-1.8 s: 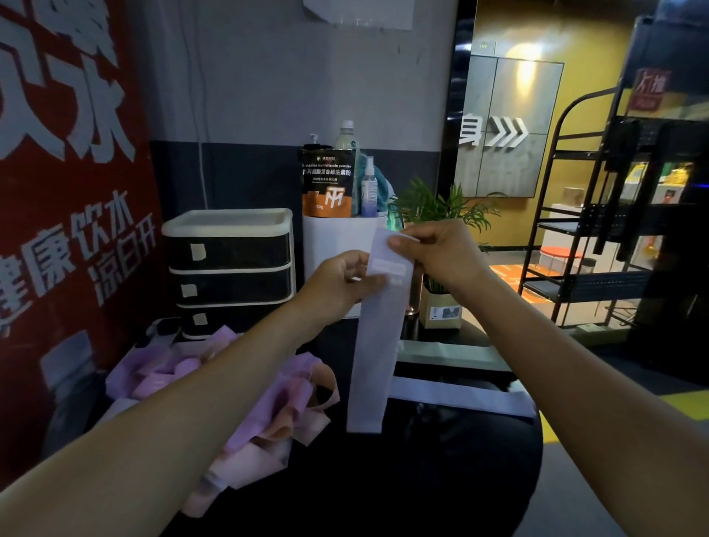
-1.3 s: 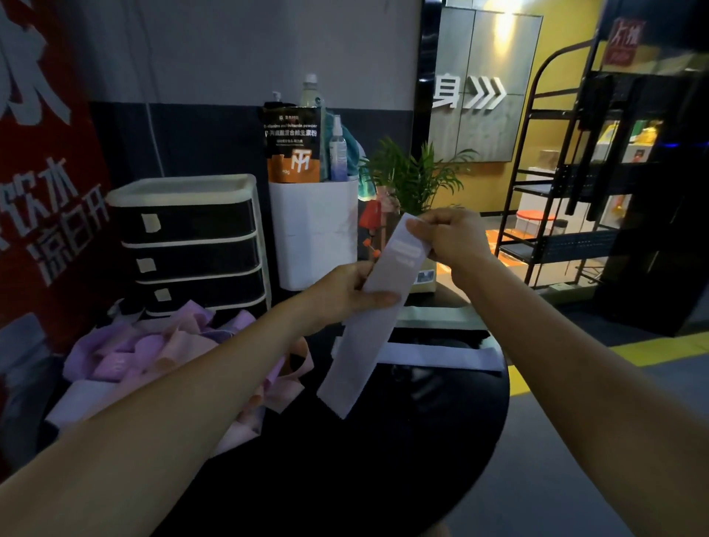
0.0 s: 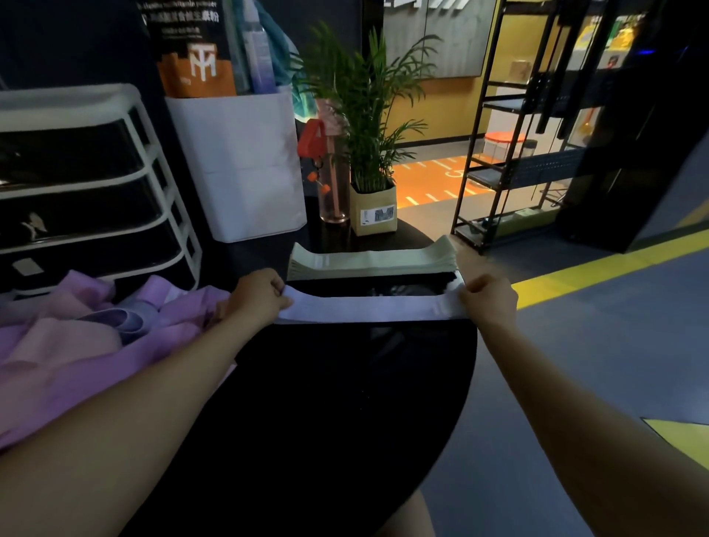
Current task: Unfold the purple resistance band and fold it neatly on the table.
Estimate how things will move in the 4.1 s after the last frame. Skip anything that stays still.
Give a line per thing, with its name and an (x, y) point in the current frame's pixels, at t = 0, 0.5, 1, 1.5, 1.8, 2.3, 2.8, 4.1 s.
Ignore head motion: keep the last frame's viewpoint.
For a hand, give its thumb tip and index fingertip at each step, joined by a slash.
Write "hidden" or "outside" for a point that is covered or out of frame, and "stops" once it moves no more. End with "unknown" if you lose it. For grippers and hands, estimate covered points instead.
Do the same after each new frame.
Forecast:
lavender resistance band: (124, 319) (124, 319) (124, 319) (124, 319) (124, 319) (76, 311) (7, 211) (239, 334)
pile of pink and purple bands: (94, 349) (94, 349) (94, 349) (94, 349) (94, 349) (94, 349) (77, 388) (99, 352)
left hand: (287, 301)/(282, 294) (299, 321)/(291, 283) (286, 321)/(291, 289) (254, 283)/(265, 265) (145, 291)/(156, 274) (73, 320)/(76, 303) (38, 300)/(47, 282) (196, 231)/(197, 243)
right hand: (467, 286)/(467, 292) (394, 300)/(404, 276) (355, 319)/(354, 293) (303, 293)/(307, 281) (203, 296)/(207, 284) (131, 287)/(121, 293) (82, 145)/(63, 138) (265, 280)/(271, 276)

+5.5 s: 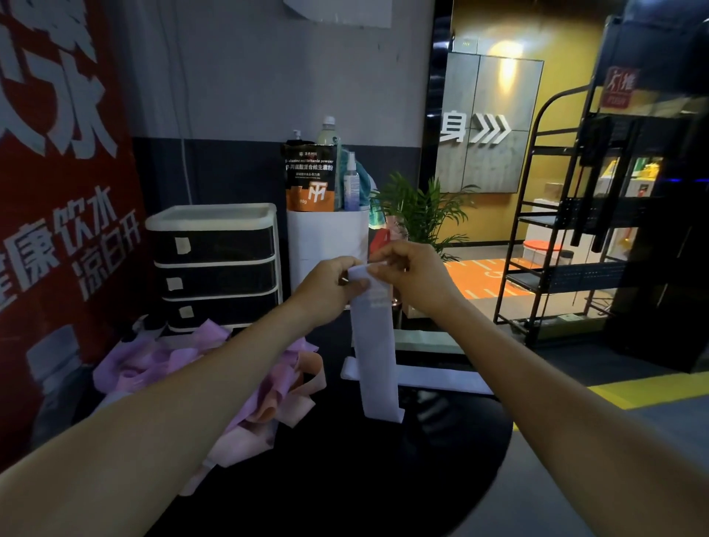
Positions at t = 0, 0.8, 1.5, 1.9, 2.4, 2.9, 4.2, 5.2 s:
lavender resistance band: (376, 341) (426, 326) (427, 364) (424, 369) (418, 365) (415, 366) (377, 375) (377, 375)
pile of pink and purple bands: (216, 387) (216, 387) (216, 387) (216, 387) (216, 387) (216, 387) (215, 397) (201, 403)
left hand: (369, 279)/(372, 278) (376, 346)/(374, 354) (359, 341)/(355, 341) (361, 355)/(357, 351) (353, 385)/(354, 349) (352, 381)/(354, 349) (172, 398)/(174, 382) (127, 374)/(133, 390)
right hand: (370, 266)/(369, 263) (498, 266)/(497, 271) (509, 361)/(510, 372) (504, 368)/(510, 378) (411, 378)/(420, 360) (414, 378)/(418, 364) (214, 378)/(211, 364) (165, 362)/(167, 366)

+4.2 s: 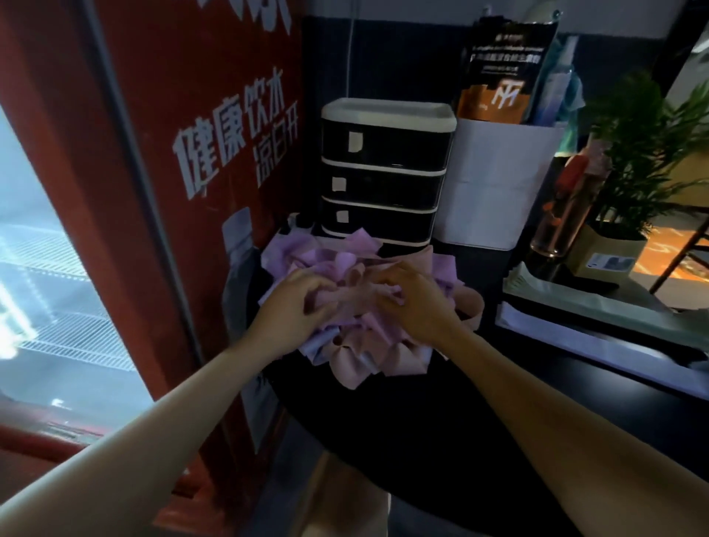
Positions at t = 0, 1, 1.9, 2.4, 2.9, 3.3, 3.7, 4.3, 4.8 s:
lavender resistance band: hidden (315, 293) (457, 211) (492, 229) (502, 283) (568, 274) (580, 264) (612, 280) (638, 275)
pile of pink and purple bands: (360, 310) (366, 314) (363, 313) (348, 291) stops
left hand: (335, 302)/(335, 287) (304, 269)/(310, 286) (373, 256)/(379, 247) (454, 247)/(456, 256) (519, 202)/(524, 206) (591, 195)/(587, 212) (619, 195)/(639, 204) (689, 212)/(674, 225) (611, 298)/(603, 289)
right hand: (375, 293)/(370, 278) (334, 266)/(336, 270) (504, 148)/(503, 151) (590, 140)/(591, 146) (579, 211)/(568, 220) (607, 224)/(606, 223) (661, 192)/(646, 186) outside/(692, 198) outside

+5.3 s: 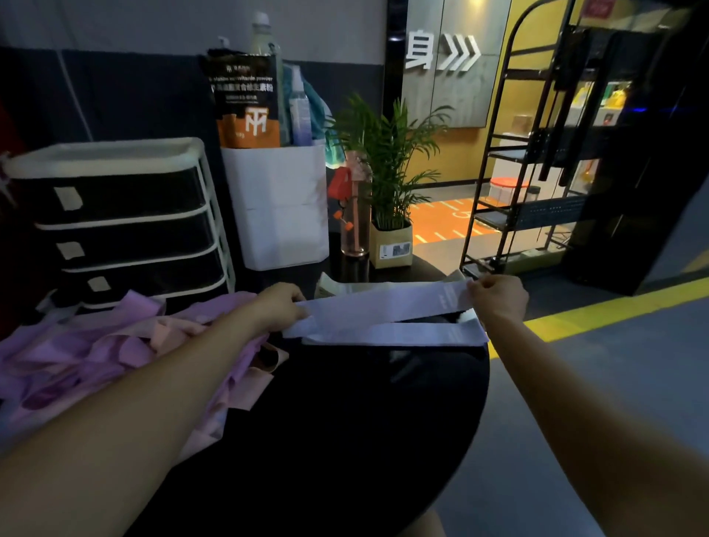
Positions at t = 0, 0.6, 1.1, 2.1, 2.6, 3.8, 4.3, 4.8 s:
lavender resistance band: (379, 304) (388, 330) (390, 331) (382, 330) (382, 331) (369, 356) stops
pile of pink and purple bands: (127, 360) (127, 360) (127, 360) (127, 360) (127, 360) (147, 377) (150, 375) (141, 384)
left hand: (306, 311)/(304, 309) (321, 319)/(312, 312) (321, 324)/(312, 320) (324, 346)/(323, 320) (328, 337)/(331, 313) (165, 452)/(177, 375) (170, 455)/(163, 385) (169, 396)/(166, 385)
right hand: (472, 277)/(472, 288) (476, 318)/(475, 326) (484, 324)/(480, 325) (371, 337)/(373, 322) (373, 339)/(374, 318) (222, 422)/(208, 399) (221, 415)/(208, 395) (209, 350)/(209, 361)

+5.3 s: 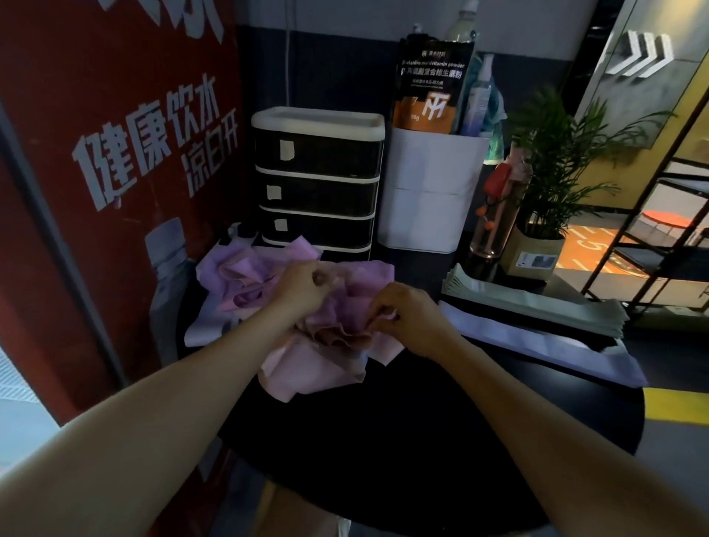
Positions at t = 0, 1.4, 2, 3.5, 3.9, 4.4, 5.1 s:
lavender resistance band: hidden (404, 295) (493, 284) (460, 284) (474, 320) (492, 301) (514, 303)
left hand: (335, 278)/(335, 282) (328, 286)/(321, 291) (512, 276)/(459, 242) (385, 228)/(376, 248) (399, 242)/(411, 249) (425, 257)/(423, 246) (421, 256)/(428, 258)
right hand: (374, 322)/(369, 317) (456, 184)/(450, 197) (522, 176)/(514, 189) (552, 293)/(545, 304) (546, 306)/(534, 313) (569, 306)/(563, 305) (619, 311)/(620, 317)

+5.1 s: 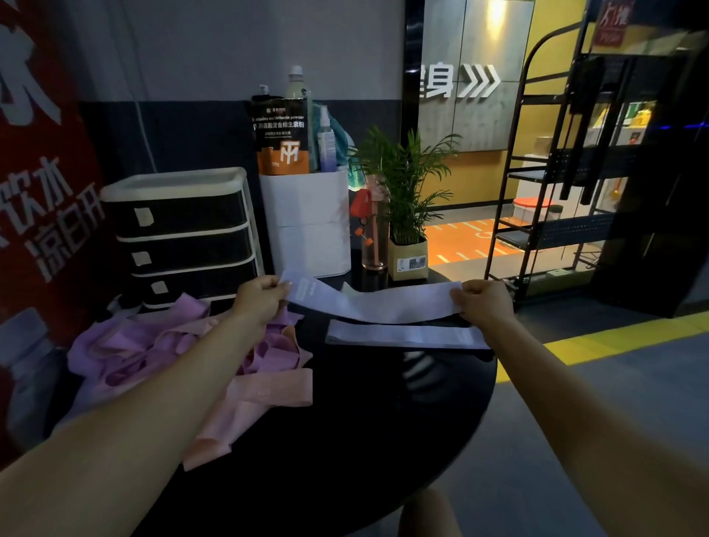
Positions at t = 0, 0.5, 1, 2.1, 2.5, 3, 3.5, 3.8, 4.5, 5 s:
lavender resistance band: (373, 304) (390, 315) (400, 298) (405, 311) (408, 335) (404, 337) (398, 336) (396, 337) (425, 336) (425, 336)
left hand: (288, 285)/(293, 285) (332, 279)/(337, 278) (418, 256)/(418, 243) (332, 293)/(337, 292) (335, 318)/(338, 319) (332, 329)/(332, 321) (335, 339)/(335, 319) (326, 340)/(335, 318) (259, 326)/(269, 318) (148, 395)/(148, 384)
right hand: (452, 290)/(452, 295) (449, 272)/(449, 272) (411, 231)/(409, 225) (483, 308)/(481, 313) (489, 319)/(489, 326) (484, 322)/(484, 322) (388, 347)/(391, 315) (384, 344)/(383, 319) (299, 341)/(300, 317) (189, 375)/(194, 365)

